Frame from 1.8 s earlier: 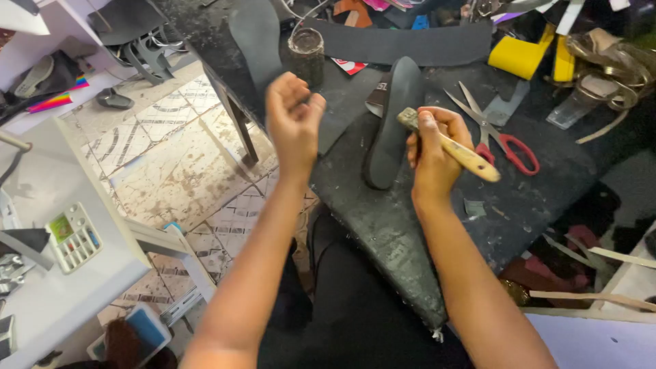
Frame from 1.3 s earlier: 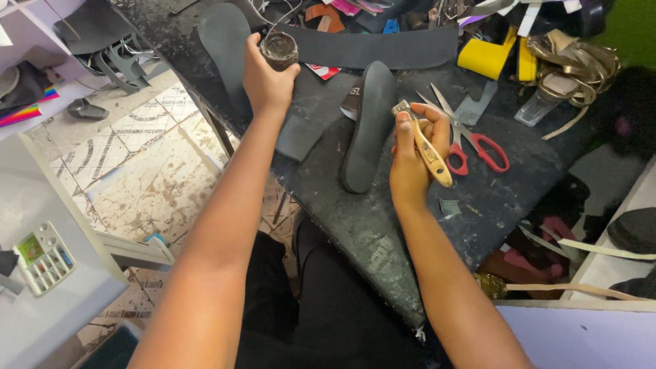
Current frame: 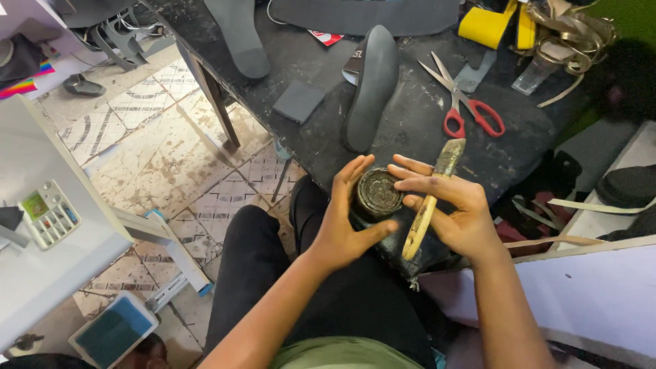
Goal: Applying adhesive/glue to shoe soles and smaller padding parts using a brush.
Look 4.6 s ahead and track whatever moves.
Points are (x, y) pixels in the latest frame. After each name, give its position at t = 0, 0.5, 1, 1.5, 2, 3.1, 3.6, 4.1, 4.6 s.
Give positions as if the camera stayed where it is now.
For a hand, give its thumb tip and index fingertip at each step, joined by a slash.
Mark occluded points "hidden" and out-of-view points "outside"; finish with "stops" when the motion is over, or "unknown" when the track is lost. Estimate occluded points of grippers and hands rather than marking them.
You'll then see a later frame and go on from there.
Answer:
wooden-handled glue brush: (432, 199) (423, 204) (434, 185) (487, 183) (525, 241) (402, 216) (431, 216) (407, 220) (447, 206)
small glue tin with hinged lid: (376, 196) (375, 201) (379, 212) (382, 219) (379, 217) (379, 217) (384, 215) stops
left hand: (394, 226)/(360, 158) (398, 222)/(380, 172) (384, 230)/(362, 175) (381, 233)/(368, 182) (376, 232)/(357, 174) (377, 230)/(359, 172) (379, 229)/(365, 170) (381, 230)/(364, 169) (374, 226)/(375, 173)
right hand: (407, 200)/(401, 183) (391, 210)/(391, 201) (406, 167)/(407, 170) (463, 160)/(450, 145) (511, 224)/(535, 209) (386, 216)/(396, 209) (428, 210)/(432, 207) (393, 218)/(402, 214) (471, 195)/(460, 197)

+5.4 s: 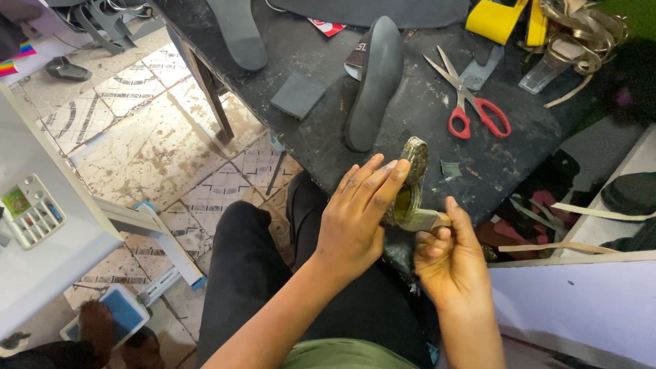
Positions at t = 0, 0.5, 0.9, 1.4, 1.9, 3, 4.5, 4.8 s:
wooden-handled glue brush: (439, 220) (451, 209) (462, 199) (478, 185) (463, 190) hidden (488, 205) (418, 274)
small glue tin with hinged lid: (402, 203) (391, 192) (394, 183) (396, 187) (394, 187) stops
flat black shoe sole: (237, 19) (237, 19) (237, 19) (237, 19) (237, 19) (237, 19) (217, 134) (255, 166)
left hand: (372, 214)/(401, 162) (394, 216)/(373, 142) (409, 210)/(366, 132) (411, 210)/(373, 132) (409, 212)/(376, 146) (369, 185)/(345, 140) (191, 143)/(267, 135) (179, 164)/(282, 133)
right hand: (457, 202)/(456, 221) (646, 171)/(613, 181) (605, 179)/(585, 182) (490, 182)/(482, 179) (482, 181)/(473, 186) unknown

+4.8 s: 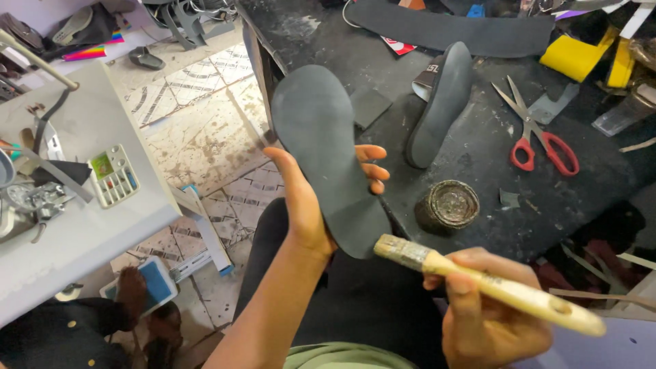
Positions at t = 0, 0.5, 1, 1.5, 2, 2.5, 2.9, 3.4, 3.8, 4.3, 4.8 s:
wooden-handled glue brush: (480, 282) (447, 300) (469, 290) (460, 252) (457, 240) (456, 247) (435, 271) (453, 256) (421, 297) (421, 303) (415, 320)
flat black shoe sole: (328, 159) (338, 170) (315, 162) (318, 163) (318, 162) (314, 164) (314, 167) (313, 166) (311, 170) (330, 168) (331, 173)
left hand: (261, 149)/(355, 133) (285, 160)/(380, 164) (267, 154)/(351, 156) (271, 155)/(359, 162) (275, 158)/(356, 165) (271, 166)/(353, 163) (269, 168)/(351, 163) (266, 173)/(347, 161) (266, 171)/(348, 164) (277, 159)/(362, 166) (287, 157)/(369, 171)
right hand: (459, 272)/(465, 262) (410, 277)/(433, 268) (424, 263)/(423, 256) (408, 244)/(415, 228) (404, 242)/(416, 229) (403, 244)/(418, 232) (394, 249)/(409, 239) (400, 244)/(412, 234) (375, 269)/(389, 253) (373, 295)/(383, 275) (374, 306)/(382, 287)

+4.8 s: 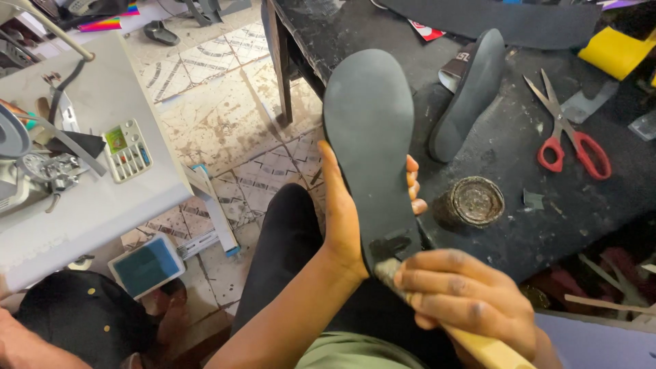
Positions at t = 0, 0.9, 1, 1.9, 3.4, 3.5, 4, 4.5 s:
wooden-handled glue brush: (455, 326) (438, 310) (440, 317) (442, 321) (624, 255) (610, 246) (536, 258) (512, 256)
flat black shoe sole: (372, 162) (373, 163) (370, 164) (373, 164) (365, 156) (368, 154) (365, 154) (363, 145)
left hand: (320, 143)/(407, 163) (317, 139)/(404, 164) (316, 141)/(400, 162) (322, 142)/(408, 164) (303, 129)/(399, 145) (307, 130)/(402, 146) (305, 131)/(407, 135) (313, 133)/(405, 122)
right hand: (408, 307)/(422, 288) (395, 287)/(407, 266) (396, 297)/(407, 276) (395, 299)/(409, 279) (579, 262)/(563, 248) (576, 243)/(560, 233) (510, 242)/(509, 232) (470, 239)/(494, 229)

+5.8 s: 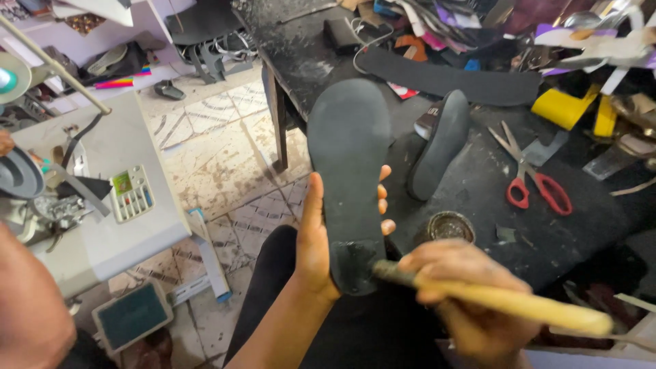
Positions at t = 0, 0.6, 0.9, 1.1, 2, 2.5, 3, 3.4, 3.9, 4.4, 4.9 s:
wooden-handled glue brush: (482, 294) (449, 292) (444, 321) (442, 315) (576, 276) (584, 294) (577, 290) (599, 301) (617, 297) (610, 301) (591, 273)
small glue tin with hinged lid: (447, 232) (447, 232) (447, 232) (447, 232) (447, 232) (447, 232) (447, 232) (447, 232) (447, 232) (455, 240) (445, 247)
flat black shoe sole: (351, 184) (350, 187) (347, 186) (352, 185) (364, 126) (369, 99) stops
left hand: (309, 173)/(379, 168) (310, 173)/(382, 170) (307, 173)/(377, 170) (312, 172)/(383, 172) (329, 114)/(365, 123) (344, 88)/(362, 98) (342, 94)/(342, 124) (337, 113)/(334, 104) (461, 266)/(471, 203) (459, 249)/(469, 212) (449, 208)/(462, 215)
right hand: (407, 295)/(418, 281) (398, 280)/(409, 262) (384, 298)/(397, 281) (384, 291)/(397, 274) (569, 275)/(551, 268) (570, 287)/(553, 276) (563, 282)/(545, 272) (565, 282)/(560, 278) (573, 267)/(576, 269) (566, 271)/(566, 273) (562, 260)/(580, 258)

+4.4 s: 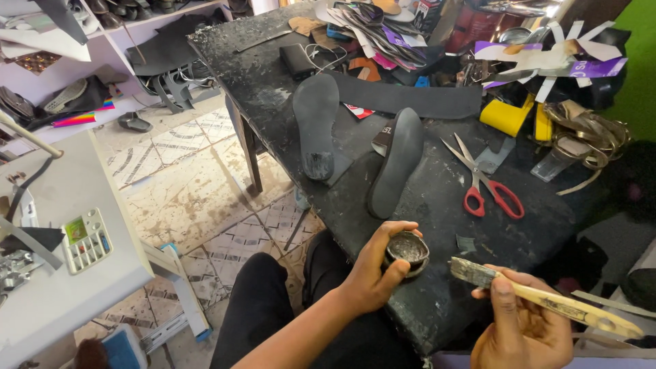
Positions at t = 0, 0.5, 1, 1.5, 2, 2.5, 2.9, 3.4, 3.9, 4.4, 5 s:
wooden-handled glue brush: (543, 298) (518, 276) (423, 257) (411, 253) (464, 246) (447, 258) (448, 276) (535, 231) (643, 177) (580, 261) (560, 277)
small glue tin with hinged lid: (405, 255) (399, 261) (396, 270) (398, 271) (399, 270) (398, 267) (400, 267) (399, 268) (405, 267) (407, 264) (406, 261)
left hand: (408, 264)/(414, 226) (397, 224)/(412, 229) (394, 218)/(413, 226) (395, 217)/(413, 228) (397, 216)/(416, 229) (397, 206)/(431, 219) (396, 206)/(430, 220) (397, 208)/(430, 223) (402, 239)/(431, 242) (404, 277)/(431, 252) (307, 130)/(293, 130)
right hand: (503, 275)/(505, 276) (493, 266)/(509, 262) (409, 262)/(417, 257) (398, 260)/(405, 251) (459, 244)/(473, 241) (457, 246)/(455, 249) (460, 259)/(455, 266) unknown

